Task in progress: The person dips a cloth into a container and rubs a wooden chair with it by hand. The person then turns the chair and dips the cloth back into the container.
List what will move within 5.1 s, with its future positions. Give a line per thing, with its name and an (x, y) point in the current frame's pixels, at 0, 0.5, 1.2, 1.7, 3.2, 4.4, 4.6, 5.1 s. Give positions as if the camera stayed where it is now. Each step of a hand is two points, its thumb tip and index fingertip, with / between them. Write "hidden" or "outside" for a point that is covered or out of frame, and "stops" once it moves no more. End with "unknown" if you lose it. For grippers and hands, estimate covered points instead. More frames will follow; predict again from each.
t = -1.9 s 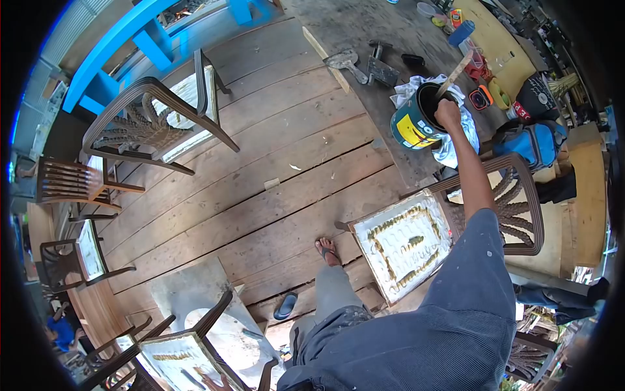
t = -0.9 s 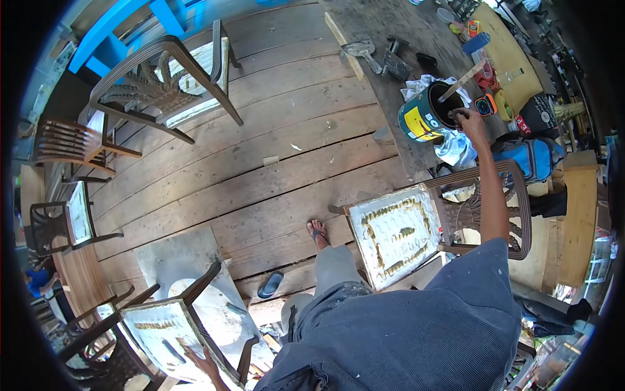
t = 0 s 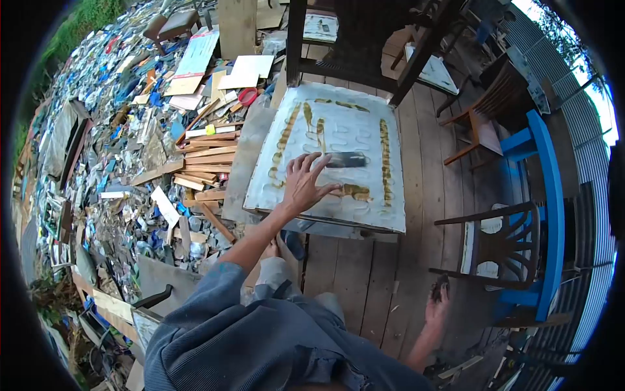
dark stained cloth: (440, 286) (391, 67) (367, 40) (357, 42) (367, 55) (366, 48) (379, 42) (392, 62)
left hand: (335, 186)/(328, 156) (331, 123)/(321, 113) stops
right hand: (443, 288)/(444, 280) (389, 71)/(389, 62) (370, 47)/(358, 41) (358, 45)/(351, 41) (372, 61)/(361, 54) (371, 53)/(360, 47) (385, 50)/(373, 42) (392, 64)/(389, 57)

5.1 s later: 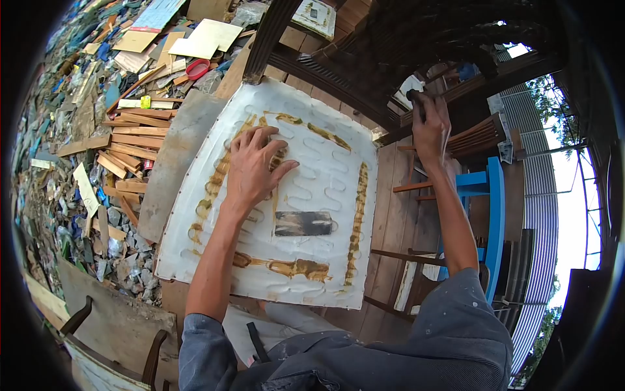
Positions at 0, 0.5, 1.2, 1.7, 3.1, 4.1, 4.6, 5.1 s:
dark stained cloth: (418, 100) (399, 109) (423, 78) (398, 115) (380, 117) (386, 115) (375, 116) (354, 91)
carved dark wooden chair with white seat: (317, 136) (324, 132) (326, 131) hidden (323, 135) (322, 134) (318, 134) (303, 137)
right hand: (417, 103)/(417, 92) (396, 105)/(399, 101) (422, 73)/(425, 71) (396, 114)/(400, 105) (374, 122)/(381, 109) (386, 115)/(391, 104) (376, 118)/(378, 106) (352, 102)/(347, 86)

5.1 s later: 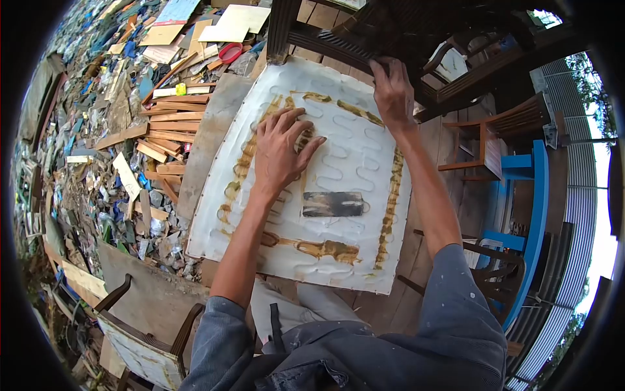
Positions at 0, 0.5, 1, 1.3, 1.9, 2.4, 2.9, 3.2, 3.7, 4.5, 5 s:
dark stained cloth: (382, 65) (421, 84) (429, 84) (417, 86) (405, 74) (415, 87) (382, 63) (355, 46) (379, 61) (318, 18) (338, 38)
carved dark wooden chair with white seat: (330, 115) (328, 115) (329, 117) (328, 118) (328, 118) (325, 117) (321, 115) (319, 115) (319, 115) (316, 112) (310, 113)
right hand: (380, 76)/(373, 61) (420, 96)/(414, 82) (428, 93)/(421, 77) (417, 91)/(413, 78) (407, 83)/(401, 73) (420, 92)/(411, 77) (383, 66)/(375, 59) (354, 54)/(345, 47) (382, 69)/(370, 57) (318, 29)/(310, 24) (345, 50)/(325, 34)

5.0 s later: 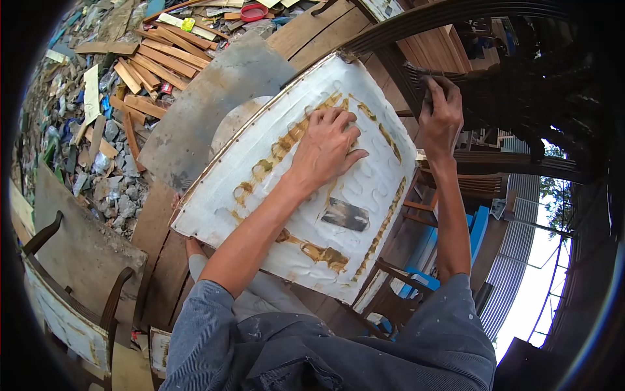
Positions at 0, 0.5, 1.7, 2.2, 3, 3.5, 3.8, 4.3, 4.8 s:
dark stained cloth: (434, 87) (429, 105) (418, 81) (423, 70) (445, 124) (454, 143) (444, 113) (429, 66) (438, 81)
right hand: (430, 97)/(429, 78) (428, 119)/(425, 100) (416, 85)/(416, 75) (413, 75)/(415, 72) (440, 134)/(443, 116) (451, 152)/(452, 136) (439, 121)/(439, 106) (421, 77)/(424, 73) (432, 91)/(430, 73)

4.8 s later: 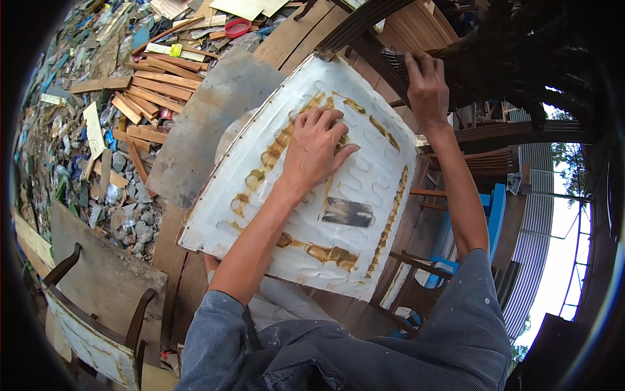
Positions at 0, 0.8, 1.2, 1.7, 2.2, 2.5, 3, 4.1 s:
dark stained cloth: (418, 61) (447, 56) (448, 50) (455, 82) (464, 86) (449, 104) (443, 100) (424, 78)
right hand: (414, 73)/(408, 54) (440, 70)/(434, 50) (442, 56)/(443, 45) (452, 83)/(453, 68) (458, 92)/(454, 74) (448, 111)/(442, 94) (444, 104)/(440, 92) (420, 90)/(416, 77)

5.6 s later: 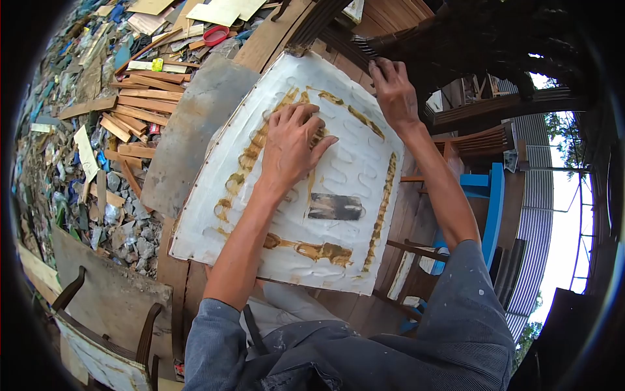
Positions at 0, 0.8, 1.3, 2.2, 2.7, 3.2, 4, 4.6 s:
dark stained cloth: (380, 66) (436, 115) (457, 82) (437, 103) (443, 98) (444, 101) (440, 83) (433, 77)
right hand: (381, 79)/(376, 64) (433, 126)/(427, 108) (455, 96)/(453, 78) (435, 112)/(435, 91) (439, 107)/(441, 90) (442, 103)/(448, 89) (433, 86)/(444, 74) (427, 81)/(441, 75)

